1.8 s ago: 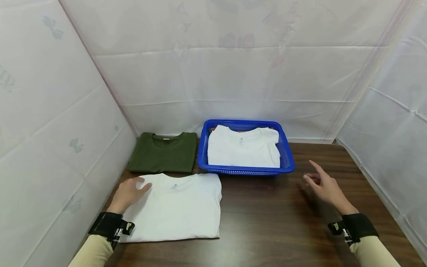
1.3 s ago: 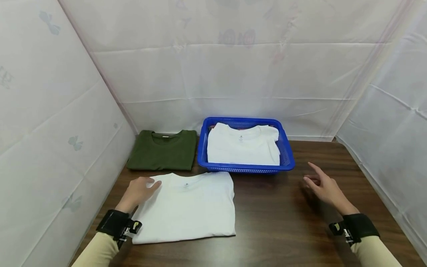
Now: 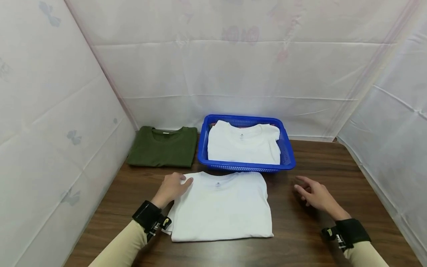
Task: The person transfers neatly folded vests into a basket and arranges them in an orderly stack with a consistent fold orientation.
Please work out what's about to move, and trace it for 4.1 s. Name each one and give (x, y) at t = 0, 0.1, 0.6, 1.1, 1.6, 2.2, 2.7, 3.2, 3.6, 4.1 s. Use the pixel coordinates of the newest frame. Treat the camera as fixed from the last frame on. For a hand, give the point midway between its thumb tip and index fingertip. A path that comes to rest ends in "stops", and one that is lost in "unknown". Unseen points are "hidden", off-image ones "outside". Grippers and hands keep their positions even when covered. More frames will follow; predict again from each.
folded white shirt: (222, 207) (224, 207) (236, 207) (248, 208) (252, 209) (252, 207) (250, 207) (249, 206) (250, 206) (252, 204)
left hand: (183, 180) (185, 180) (197, 179) (208, 179) (213, 180) (204, 181) (209, 189) (207, 189) (205, 188) (203, 189)
right hand: (291, 183) (290, 183) (285, 185) (281, 186) (282, 189) (277, 188) (274, 182) (274, 187) (280, 188) (287, 186)

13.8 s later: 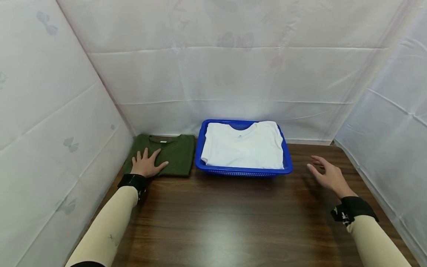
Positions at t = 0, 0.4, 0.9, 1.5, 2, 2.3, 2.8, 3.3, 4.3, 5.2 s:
folded dark green shirt: (161, 155) (160, 161) (157, 175) (152, 192) (151, 198) (150, 202) (152, 203) (152, 204) (173, 212) (213, 218)
left hand: (157, 156) (155, 163) (152, 176) (146, 194) unknown
right hand: (306, 161) (306, 163) (308, 166) (308, 169) (308, 170) (308, 169) (308, 170) (310, 172) (314, 177) (311, 181)

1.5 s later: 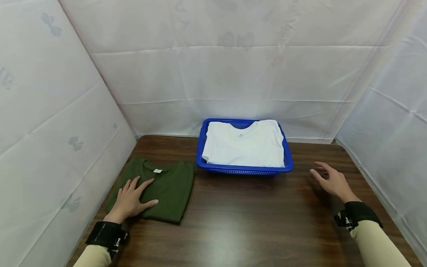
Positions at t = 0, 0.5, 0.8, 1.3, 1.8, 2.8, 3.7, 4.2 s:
folded dark green shirt: (153, 190) (152, 196) (152, 200) (153, 201) (154, 202) (174, 210) (214, 216) (234, 219)
right hand: (309, 167) (309, 168) (309, 168) (309, 168) (311, 171) (315, 175) (312, 179) (307, 180)

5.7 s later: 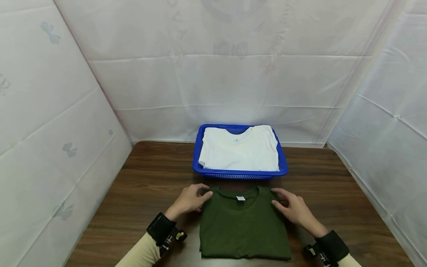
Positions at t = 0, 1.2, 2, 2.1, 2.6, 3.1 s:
folded dark green shirt: (244, 223) (241, 214) stops
left hand: (206, 192) (204, 188) (208, 199) (208, 201) (208, 203) (205, 205)
right hand: (267, 197) (260, 197) (257, 196) (257, 198) (256, 201) (263, 203)

